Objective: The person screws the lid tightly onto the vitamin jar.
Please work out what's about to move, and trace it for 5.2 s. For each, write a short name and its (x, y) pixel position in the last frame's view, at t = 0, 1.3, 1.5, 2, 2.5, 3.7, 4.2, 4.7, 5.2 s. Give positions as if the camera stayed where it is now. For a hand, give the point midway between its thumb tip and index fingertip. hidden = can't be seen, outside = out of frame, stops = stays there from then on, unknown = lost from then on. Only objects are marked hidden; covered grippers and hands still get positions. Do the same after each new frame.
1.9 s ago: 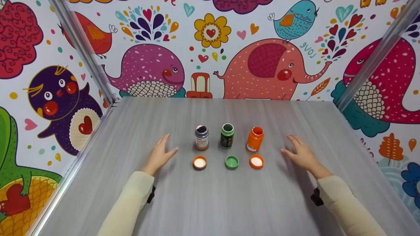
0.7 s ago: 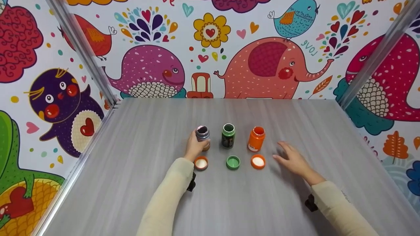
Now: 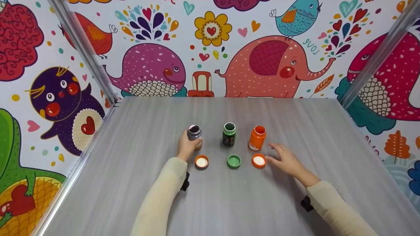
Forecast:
gray vitamin jar: (195, 138) (190, 138) (190, 138) (191, 138) (191, 138) (202, 148) (207, 150) stops
gray lid with orange and white inside: (201, 162) (201, 162) (201, 162) (202, 162) (203, 162) (218, 154) (222, 149) (222, 147) (223, 145)
left hand: (195, 137) (190, 138) (190, 138) (190, 139) (191, 139) (203, 147) (210, 150) stops
right hand: (266, 154) (210, 161) (205, 163) (201, 165) (201, 166) (216, 157) (221, 152) (221, 149) (222, 147)

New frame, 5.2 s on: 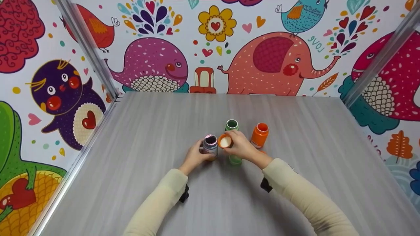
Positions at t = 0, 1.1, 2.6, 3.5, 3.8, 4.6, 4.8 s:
gray lid with orange and white inside: (226, 142) (222, 137) (213, 140) stops
right hand: (224, 144) (218, 139) (209, 144) stops

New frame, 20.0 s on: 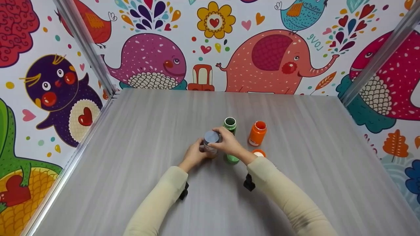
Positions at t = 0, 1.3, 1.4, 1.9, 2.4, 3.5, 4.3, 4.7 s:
gray vitamin jar: (211, 147) (210, 147) (210, 147) (210, 148) (211, 148) (204, 133) stops
gray lid with orange and white inside: (211, 137) (211, 137) (211, 137) (212, 137) (212, 137) (204, 124) stops
left hand: (210, 149) (210, 149) (210, 149) (210, 149) (209, 149) (203, 135) (199, 138) (214, 143)
right hand: (210, 140) (211, 140) (211, 141) (211, 141) (212, 140) (231, 157) stops

